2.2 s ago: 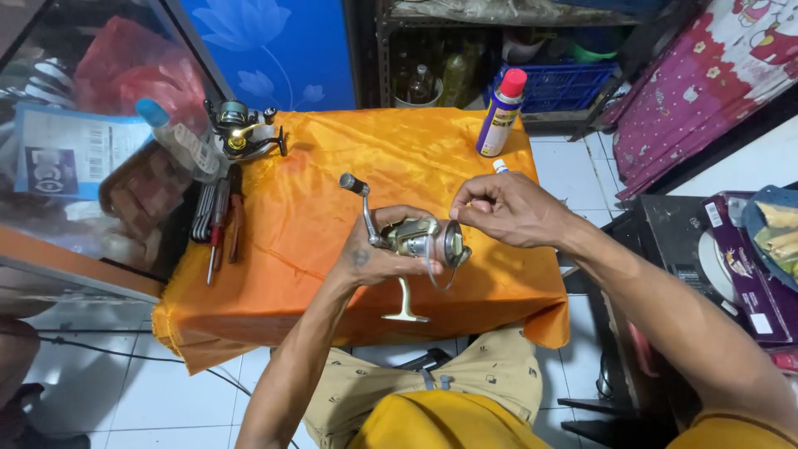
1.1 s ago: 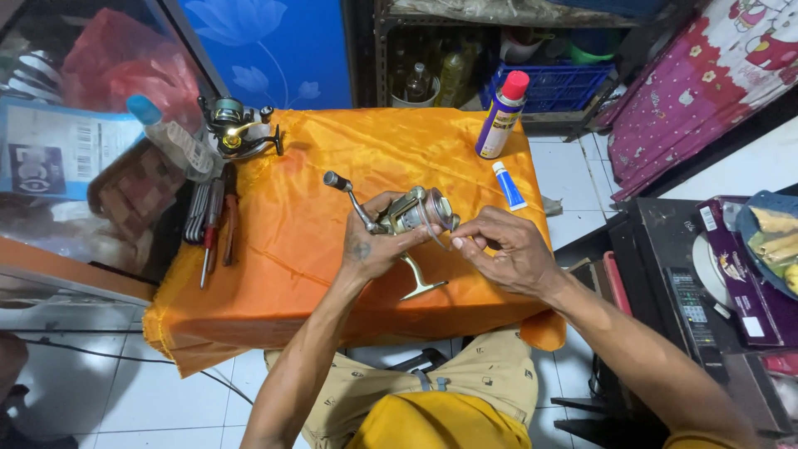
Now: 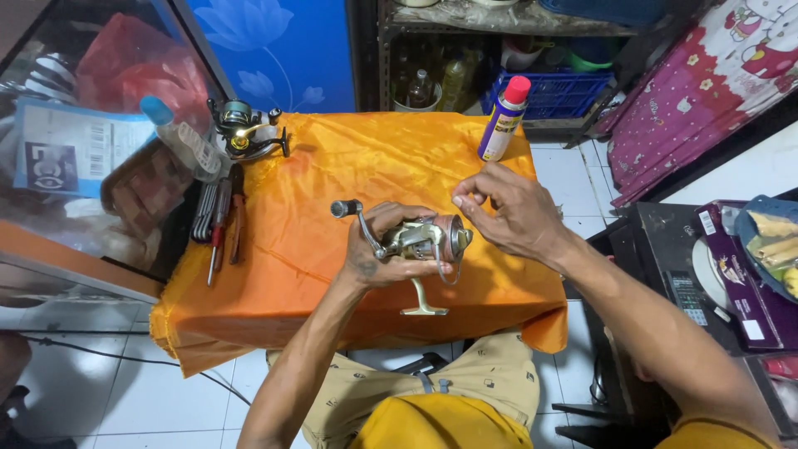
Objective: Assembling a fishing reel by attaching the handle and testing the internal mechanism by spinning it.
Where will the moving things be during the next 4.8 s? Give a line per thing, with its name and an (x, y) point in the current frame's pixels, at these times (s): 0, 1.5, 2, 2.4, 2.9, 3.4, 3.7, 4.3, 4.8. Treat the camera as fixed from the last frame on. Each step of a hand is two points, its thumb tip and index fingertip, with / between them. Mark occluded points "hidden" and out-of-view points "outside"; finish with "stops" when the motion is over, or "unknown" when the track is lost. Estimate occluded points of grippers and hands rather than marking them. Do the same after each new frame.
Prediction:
silver spinning fishing reel: (415, 239) (392, 207) (372, 206) (390, 215) (411, 226) (403, 219) (403, 223) (413, 234) (406, 220)
left hand: (450, 269)/(434, 216) (420, 219)/(394, 185) (387, 212)/(373, 189) (404, 221)/(402, 198) (433, 241)/(422, 217) (421, 228)/(409, 212) (419, 237)/(411, 209) (438, 256)/(414, 217) (432, 239)/(409, 206)
right hand: (463, 196)/(455, 198) (464, 242)/(464, 237) (734, 196)/(740, 194) (609, 254)/(621, 222) (434, 259)/(422, 203) (464, 228)/(462, 224) (456, 225)/(455, 227) (440, 205)/(449, 214) (443, 225)/(436, 221)

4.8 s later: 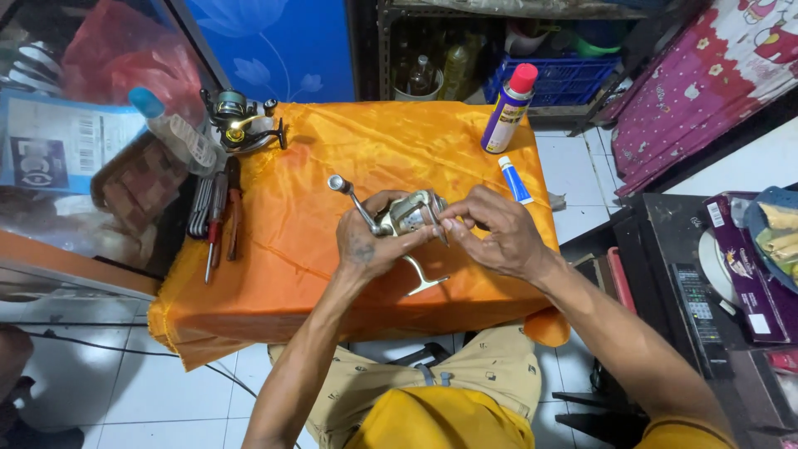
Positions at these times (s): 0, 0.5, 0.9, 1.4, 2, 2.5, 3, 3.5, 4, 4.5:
silver spinning fishing reel: (407, 216) (401, 214) (401, 229) (397, 246) (407, 236) (394, 201) (372, 166) (371, 166) (376, 168) (378, 165)
left hand: (433, 236)/(409, 201) (427, 232)/(408, 192) (425, 258)/(406, 202) (422, 265)/(410, 217) (435, 256)/(413, 211) (409, 214)/(389, 188) (382, 180)/(373, 152) (384, 188)/(371, 149) (386, 180)/(376, 150) (389, 177)/(379, 144)
right hand: (445, 222)/(438, 217) (447, 228)/(447, 226) (442, 240)/(444, 232) (449, 211)/(445, 213) (434, 221)/(437, 217) (420, 204)/(421, 201) (397, 184)/(394, 179) (396, 169)/(394, 169) (405, 162)/(404, 162) (404, 160)/(404, 161)

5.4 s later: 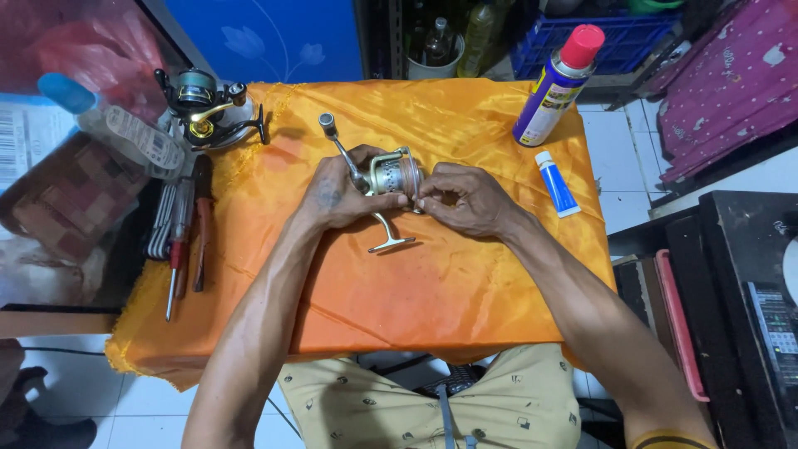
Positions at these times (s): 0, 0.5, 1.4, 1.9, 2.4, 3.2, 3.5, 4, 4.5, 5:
silver spinning fishing reel: (384, 178) (377, 168) (386, 190) (392, 195) (403, 205) (399, 190) (400, 186) (395, 177) (384, 170) (393, 183)
left hand: (405, 204)/(388, 159) (392, 189)/(377, 142) (393, 218)/(391, 166) (393, 224)/(388, 168) (402, 194)/(393, 184) (402, 183)/(385, 156) (397, 171)/(391, 135) (389, 164)/(388, 136) (350, 143)/(360, 123) (372, 164)/(385, 130)
right hand: (422, 201)/(419, 200) (425, 192)/(422, 191) (428, 189)/(428, 174) (428, 174)/(432, 170) (438, 175)/(437, 175) (431, 165)/(429, 160) (430, 168)/(431, 161) (416, 184)/(416, 177) (422, 185)/(424, 185) (435, 179)/(436, 178)

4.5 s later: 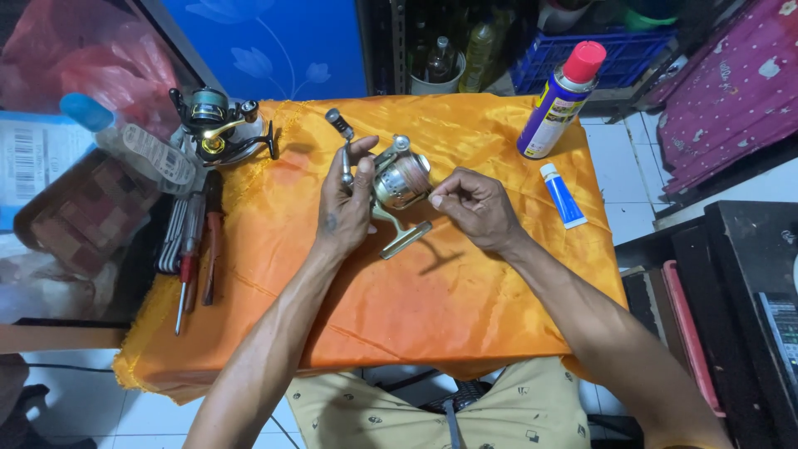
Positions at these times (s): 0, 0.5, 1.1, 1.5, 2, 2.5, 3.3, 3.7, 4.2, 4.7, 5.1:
silver spinning fishing reel: (393, 185) (402, 198) (413, 219) (403, 202) (392, 190) (409, 216) (402, 204) (386, 189) (391, 200) (403, 221) (404, 217)
left hand: (360, 159)/(369, 140) (381, 180)/(394, 146) (412, 210)/(416, 175) (390, 186)/(384, 143) (370, 177)/(355, 125) (405, 209)/(409, 167) (408, 200)/(385, 143) (379, 178)/(344, 126) (379, 197)/(355, 130) (414, 241)/(397, 159) (414, 237)/(397, 156)
right hand: (430, 199)/(432, 199) (443, 193)/(443, 192) (433, 189)/(430, 193) (430, 205)/(430, 207) (428, 211)/(428, 213) (441, 186)/(435, 186) (434, 184)/(427, 185) (421, 204)/(415, 208) (424, 209)/(416, 207) (430, 194)/(426, 197) (432, 190)/(430, 190)

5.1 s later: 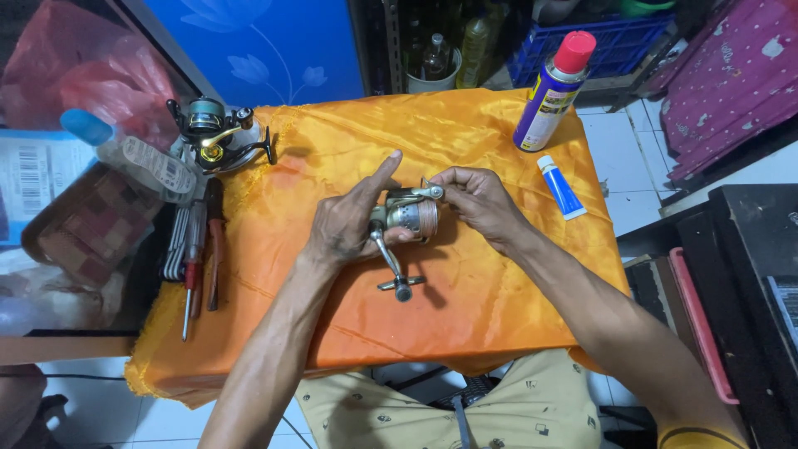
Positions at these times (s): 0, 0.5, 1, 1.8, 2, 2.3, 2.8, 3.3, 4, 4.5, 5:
silver spinning fishing reel: (401, 216) (398, 204) (382, 192) (394, 212) (402, 220) (406, 218) (395, 198) (378, 188) (398, 220) (398, 219) (382, 192)
left hand: (413, 235)/(393, 156) (395, 205)/(378, 147) (372, 191)/(335, 129) (370, 209)/(360, 142) (393, 225)/(382, 156) (409, 227)/(397, 160) (406, 214)/(364, 143) (346, 187)/(322, 129) (390, 234)/(380, 163) (409, 228)/(379, 158) (382, 194)/(331, 135)
right hand: (429, 187)/(427, 187) (430, 190)/(423, 186) (419, 212)/(414, 206) (426, 189)/(423, 194) (424, 186)/(426, 189) (433, 183)/(432, 185) (434, 189)/(426, 189) (421, 203)/(417, 201) (441, 188)/(438, 186) (435, 182)/(430, 189) (423, 207)/(423, 205)

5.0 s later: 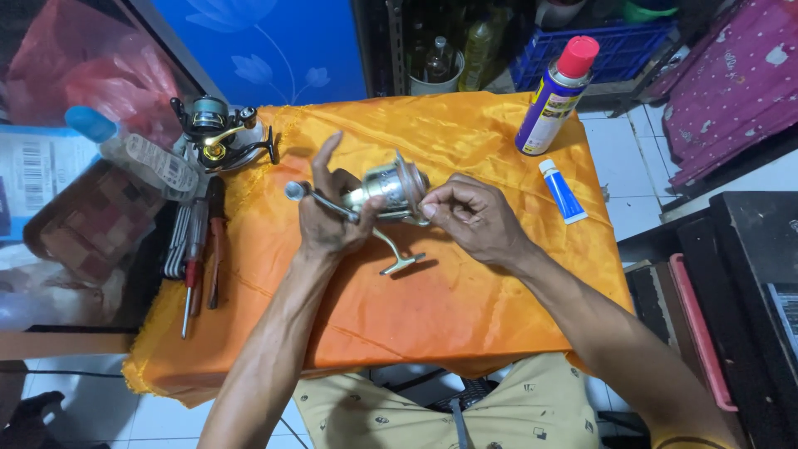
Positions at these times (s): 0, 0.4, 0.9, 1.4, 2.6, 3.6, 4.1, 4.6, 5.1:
silver spinning fishing reel: (384, 193) (385, 200) (404, 221) (397, 202) (408, 224) (380, 186) (407, 229) (403, 207) (393, 193)
left hand: (383, 195)/(334, 136) (377, 201)/(342, 146) (404, 230)/(375, 154) (401, 214)/(353, 144) (410, 248)/(378, 157) (359, 191)/(311, 128) (408, 232)/(378, 145) (396, 195)/(357, 136) (372, 178)/(348, 138)
right hand: (425, 208)/(424, 207) (432, 202)/(427, 204) (443, 182)/(440, 182) (436, 191)/(433, 191) (443, 184)/(437, 188) (423, 208)/(419, 209) (440, 181)/(438, 188) (436, 191)/(436, 195) (432, 202)/(430, 202)

